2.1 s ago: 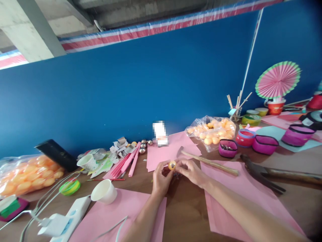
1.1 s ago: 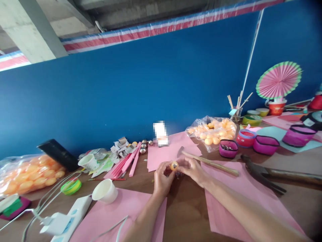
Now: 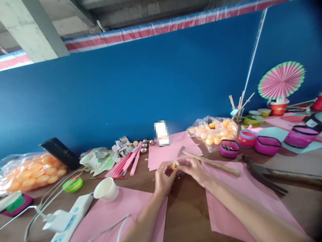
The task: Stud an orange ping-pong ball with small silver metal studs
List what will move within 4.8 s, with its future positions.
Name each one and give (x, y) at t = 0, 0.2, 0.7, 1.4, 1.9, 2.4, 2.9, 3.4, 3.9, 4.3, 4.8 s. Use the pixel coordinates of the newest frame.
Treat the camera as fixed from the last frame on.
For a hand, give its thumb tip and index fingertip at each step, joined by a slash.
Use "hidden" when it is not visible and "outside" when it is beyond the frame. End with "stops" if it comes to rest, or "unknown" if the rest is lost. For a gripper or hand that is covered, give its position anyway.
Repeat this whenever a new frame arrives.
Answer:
orange ping-pong ball: (175, 166) (175, 166) (174, 165) (166, 163) (163, 163) stops
small hammer with light wooden handle: (208, 162) (208, 162) (208, 162) (208, 162) (209, 162) (197, 162) (196, 164) (196, 165) (196, 164) (197, 164) (195, 166)
left hand: (177, 169)/(176, 163) (177, 170)/(176, 163) (177, 169)/(174, 161) (166, 162)/(164, 156) (168, 164)/(161, 156) stops
right hand: (180, 168)/(177, 162) (180, 167)/(177, 163) (179, 165)/(175, 161) (189, 159)/(187, 153) (197, 156)/(197, 157) (187, 159)/(185, 155) (185, 162)/(181, 157) (185, 162)/(181, 158) (185, 162)/(182, 157) (186, 161)/(182, 156) (185, 163)/(182, 159)

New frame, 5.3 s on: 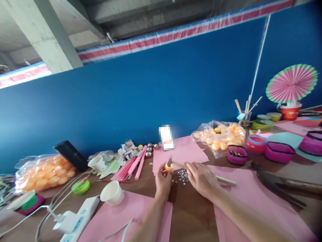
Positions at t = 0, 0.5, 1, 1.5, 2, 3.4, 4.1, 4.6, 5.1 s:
small hammer with light wooden handle: (201, 172) (201, 172) (202, 171) (203, 171) (202, 171) (216, 165) (220, 167) (217, 167) (217, 167)
left hand: (173, 169)/(167, 162) (171, 168)/(167, 162) (172, 169)/(166, 162) (172, 170)/(166, 162) (173, 170)/(167, 162) (172, 169)/(166, 162) (172, 168)/(166, 162) (167, 166)/(164, 162) (168, 167)/(164, 162)
right hand: (190, 170)/(186, 165) (190, 170)/(186, 164) (191, 168)/(187, 161) (190, 168)/(186, 161) (190, 169)/(186, 162) (203, 160)/(199, 156) (208, 160)/(204, 159) (191, 166)/(186, 164) (173, 176)/(166, 174)

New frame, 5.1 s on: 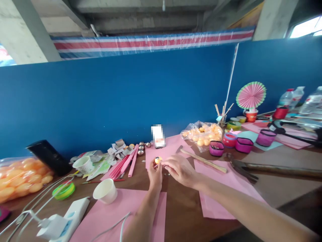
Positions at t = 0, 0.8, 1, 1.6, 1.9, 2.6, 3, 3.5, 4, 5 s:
large dark claw hammer: (259, 168) (259, 168) (259, 168) (259, 168) (259, 168) (281, 168) (285, 168) (274, 170) (276, 167) (255, 167)
right hand: (169, 167)/(162, 165) (258, 183)/(246, 178) (264, 198)/(251, 188) (254, 203)/(239, 186) (257, 200)/(243, 185) (265, 169)/(252, 163) (269, 167)/(259, 162) (259, 169)/(249, 164) (260, 167)/(251, 162) (213, 165)/(205, 162)

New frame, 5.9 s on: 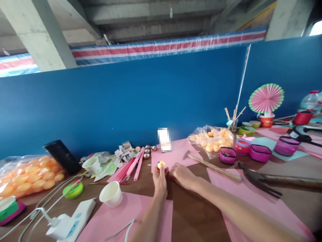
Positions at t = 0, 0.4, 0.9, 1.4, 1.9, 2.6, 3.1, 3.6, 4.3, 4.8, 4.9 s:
orange ping-pong ball: (161, 165) (164, 165) (167, 166) (168, 166) (168, 166) (170, 166) stops
small silver metal stud: hidden (173, 167) (177, 163) (177, 164) (176, 161) (172, 166) stops
left hand: (162, 164)/(163, 164) (167, 166)/(162, 162) (168, 165)/(165, 161) (169, 165)/(167, 162) (170, 166)/(167, 161) (174, 168)/(167, 162) (174, 170)/(168, 161) stops
right hand: (171, 176)/(173, 180) (177, 168)/(175, 169) (179, 163)/(179, 165) (178, 163)/(178, 167) (177, 160)/(177, 162) (175, 165)/(174, 167) (175, 165)/(175, 168) stops

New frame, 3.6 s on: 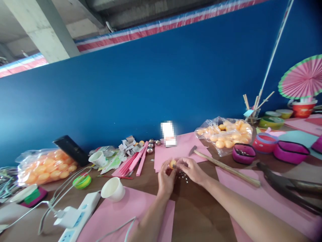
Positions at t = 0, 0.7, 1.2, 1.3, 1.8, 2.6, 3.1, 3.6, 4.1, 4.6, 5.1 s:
orange ping-pong ball: (173, 163) (173, 164) (173, 164) (173, 164) (173, 164) (175, 165) (175, 165) (174, 165) (173, 165) (166, 164) (164, 164)
small hammer with light wooden handle: (223, 166) (223, 166) (223, 166) (223, 166) (223, 166) (223, 166) (223, 166) (223, 166) (223, 166) (224, 167) (209, 165)
left hand: (176, 168)/(171, 158) (176, 168)/(172, 159) (176, 169)/(172, 159) (176, 169)/(173, 159) (177, 170)/(174, 161) (177, 170)/(175, 160) (177, 167)/(173, 158) (174, 165)/(174, 160) (173, 164)/(171, 160) (171, 165)/(165, 157) (170, 165)/(163, 158)
right hand: (177, 164)/(177, 167) (177, 165)/(177, 168) (178, 165)/(177, 168) (178, 165)/(178, 169) (177, 165)/(177, 168) (178, 165)/(178, 166) (179, 162)/(178, 161) (178, 164)/(177, 164) (183, 161)/(180, 160) (203, 153)/(201, 153) (189, 157)/(185, 155)

